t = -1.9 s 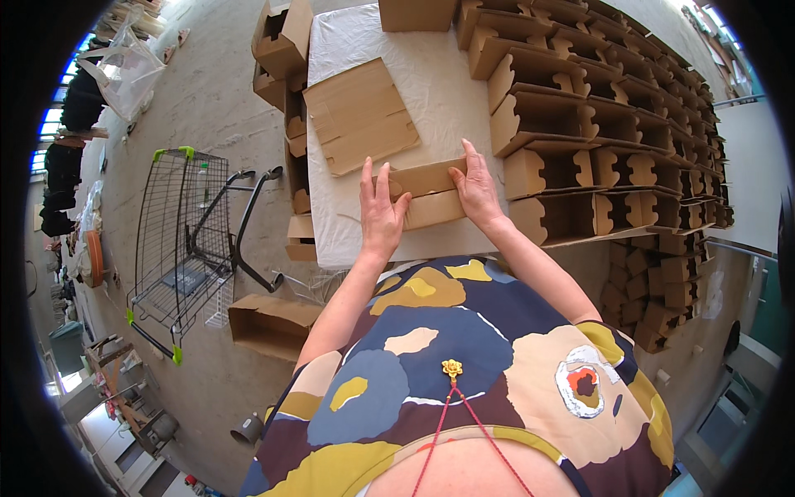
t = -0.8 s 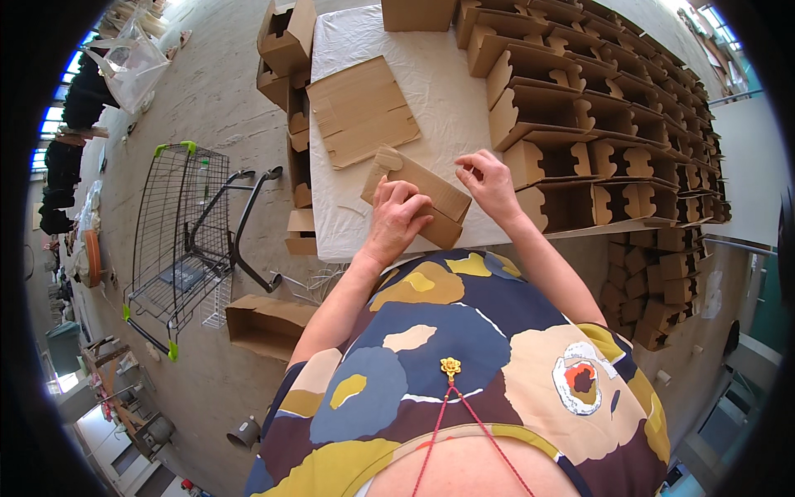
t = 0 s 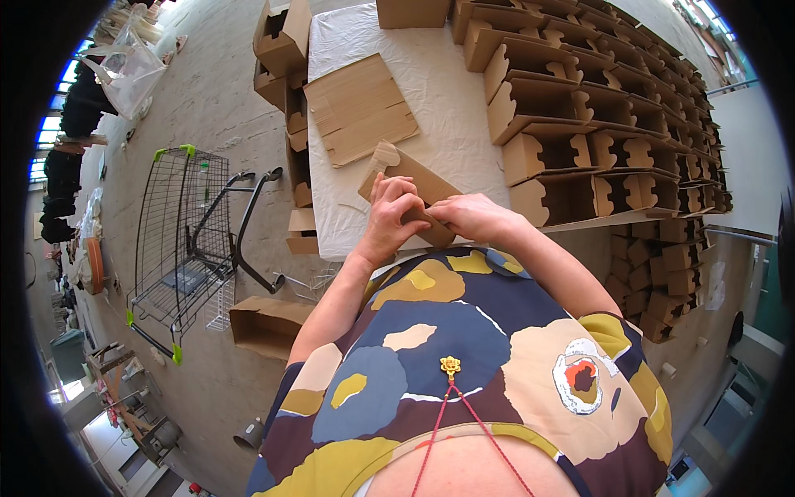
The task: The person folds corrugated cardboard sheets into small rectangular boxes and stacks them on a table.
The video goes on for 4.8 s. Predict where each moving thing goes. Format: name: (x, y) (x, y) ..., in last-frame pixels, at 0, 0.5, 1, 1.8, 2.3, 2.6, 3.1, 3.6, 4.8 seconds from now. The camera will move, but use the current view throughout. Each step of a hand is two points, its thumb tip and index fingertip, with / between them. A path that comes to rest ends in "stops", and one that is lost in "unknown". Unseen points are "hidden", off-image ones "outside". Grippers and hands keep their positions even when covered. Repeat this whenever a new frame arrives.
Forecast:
brown cardboard box: (415, 195) (414, 196) (410, 194) (412, 194) (419, 196) (419, 155) (407, 163) (411, 181) (416, 188)
left hand: (428, 225)/(420, 211) (433, 225)/(419, 217) (428, 213)/(416, 208) (422, 205)/(418, 195) (379, 158)/(379, 146) (334, 167)/(349, 139) (341, 175)/(345, 160) (363, 169)/(355, 150) (377, 181)/(367, 167)
right hand: (447, 224)/(434, 222) (447, 225)/(439, 221) (454, 226)/(450, 218) (448, 219)/(446, 197) (469, 184)/(465, 191) (485, 160)/(487, 148) (476, 154)/(472, 153) (448, 164)/(452, 147) (447, 164)/(452, 151)

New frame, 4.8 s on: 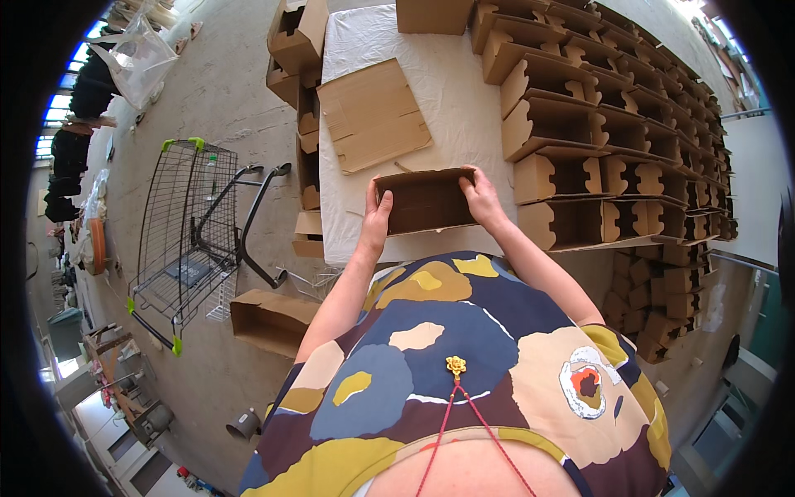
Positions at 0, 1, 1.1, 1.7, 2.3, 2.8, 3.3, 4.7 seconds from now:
left hand: (387, 192)/(377, 175) (387, 207)/(374, 194) (386, 205)/(374, 191) (385, 213)/(370, 199) (383, 210)/(384, 189) (391, 210)/(392, 187) (389, 210)/(390, 186) (387, 201)/(368, 175)
right hand: (457, 179)/(463, 165) (469, 209)/(472, 202) (467, 208)/(473, 200) (474, 205)/(480, 179) (459, 192)/(468, 177) (450, 198)/(456, 176) (452, 195)/(463, 170) (464, 205)/(477, 178)

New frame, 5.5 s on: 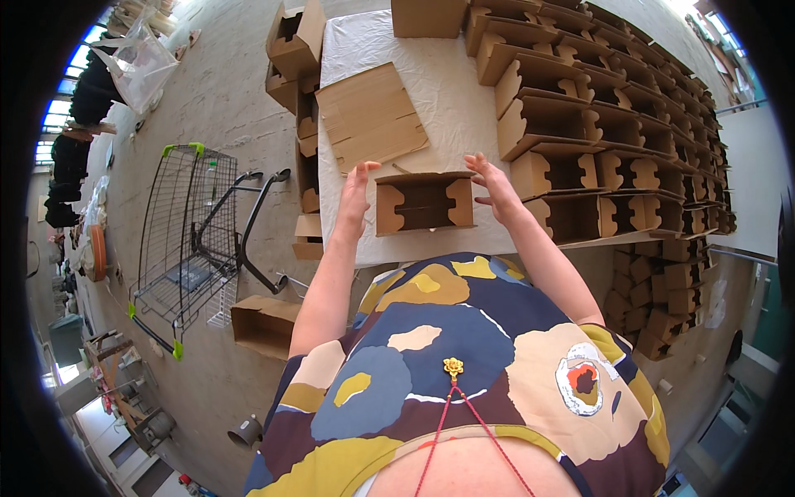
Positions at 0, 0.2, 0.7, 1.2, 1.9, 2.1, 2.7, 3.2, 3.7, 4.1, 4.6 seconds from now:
brown cardboard box: (424, 203) (422, 205) (421, 203) (420, 204) (414, 202) (421, 200) (432, 35) (438, 28) stops
brown cardboard box blank: (371, 117) (371, 117) (371, 117) (371, 117) (371, 117) (371, 117) (371, 117) (371, 117) (370, 112) (386, 129) (428, 164)
left hand: (363, 163)/(377, 165) (380, 168)/(387, 171) (395, 198)/(388, 171) (383, 189)/(377, 168) (367, 188)/(374, 182) (369, 187)/(378, 183) (356, 199)/(354, 197) (349, 186)/(341, 187) (349, 165)/(347, 163) (369, 194)/(363, 184) (419, 228)/(408, 209)
right hand: (478, 156)/(468, 160) (456, 161)/(451, 160) (447, 192)/(454, 164) (451, 190)/(455, 166) (461, 229)/(448, 199) (464, 222)/(460, 213) (467, 59)/(462, 51) (470, 37)/(464, 25) (453, 136)/(447, 125) (421, 159)/(421, 150) (422, 176)/(428, 181)

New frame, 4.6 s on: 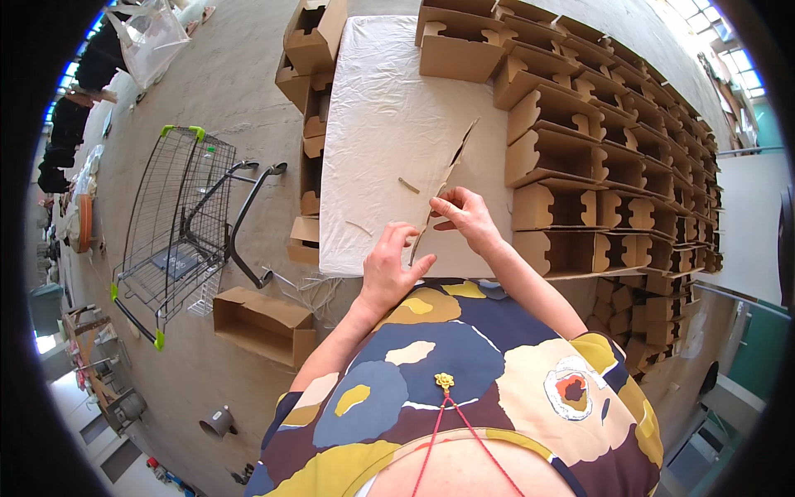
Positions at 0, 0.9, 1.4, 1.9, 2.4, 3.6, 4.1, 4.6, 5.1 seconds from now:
brown cardboard box blank: (441, 189) (452, 196) (432, 205) (412, 208) (425, 196) (427, 197) (417, 198) (425, 207) (429, 207)
left hand: (424, 251)/(415, 231) (428, 210)/(433, 177) (390, 204)/(390, 159) (370, 206)/(364, 171) (444, 265)/(441, 253) (461, 260)/(455, 233) (396, 241)/(401, 234) (385, 252)/(393, 245) (428, 250)/(422, 240)
right hand: (432, 199)/(435, 203) (473, 209)/(484, 186) (469, 218)/(468, 208) (462, 220)/(460, 214) (461, 212)/(464, 208) (463, 210)/(464, 204) (467, 201)/(483, 217) (484, 197)/(485, 194) (483, 204)/(484, 203)

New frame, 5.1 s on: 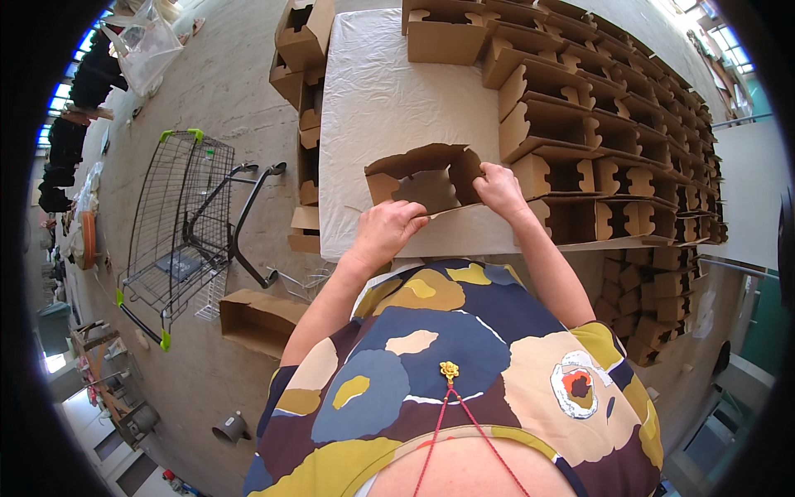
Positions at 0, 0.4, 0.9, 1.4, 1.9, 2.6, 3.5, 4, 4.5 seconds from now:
brown cardboard box blank: (425, 181) (422, 185) (418, 185) (424, 179) (426, 178) (421, 180) (422, 155) (420, 158) (424, 163)
left hand: (426, 221)/(420, 213) (416, 200)/(409, 193) (409, 214)/(392, 184) (398, 207)/(382, 177) (394, 204)/(388, 177) (385, 181)/(388, 156) (438, 223)/(445, 198) (429, 205)/(435, 180) (408, 191)/(390, 156)
right hand: (479, 176)/(480, 176) (466, 169)/(473, 185) (466, 188)/(470, 176) (466, 189)/(471, 182) (466, 194)/(472, 188) (468, 167)/(464, 156) (461, 174)/(462, 160) (462, 172)/(461, 177) (449, 204)/(457, 174)

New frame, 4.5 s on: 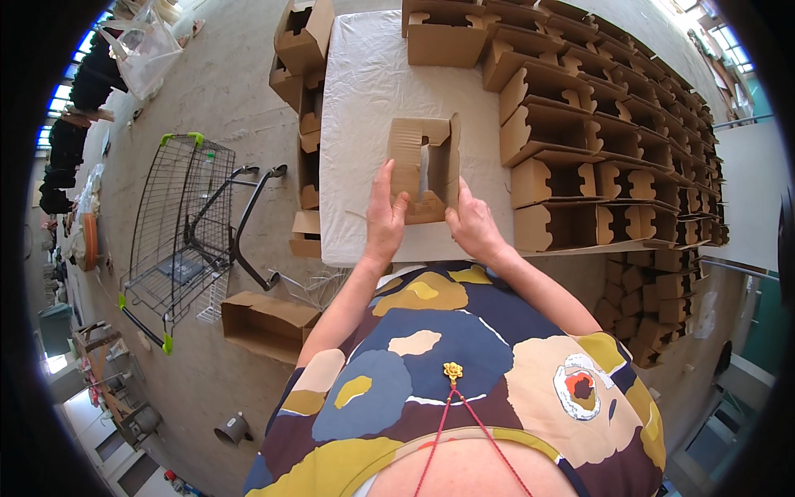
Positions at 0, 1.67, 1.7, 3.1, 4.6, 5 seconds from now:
brown cardboard box blank: (424, 169) (422, 195) (421, 195) (423, 198) (399, 199) (400, 201)
left hand: (408, 197)/(390, 162) (390, 197)/(388, 181) (390, 198)/(386, 180) (385, 202)/(357, 182) (420, 234)/(416, 216) (420, 235)/(416, 217)
right hand: (450, 209)/(457, 179) (450, 196)/(457, 181) (449, 194)/(456, 175) (459, 173)/(464, 160) (433, 214)/(421, 212) (436, 221)/(426, 222)

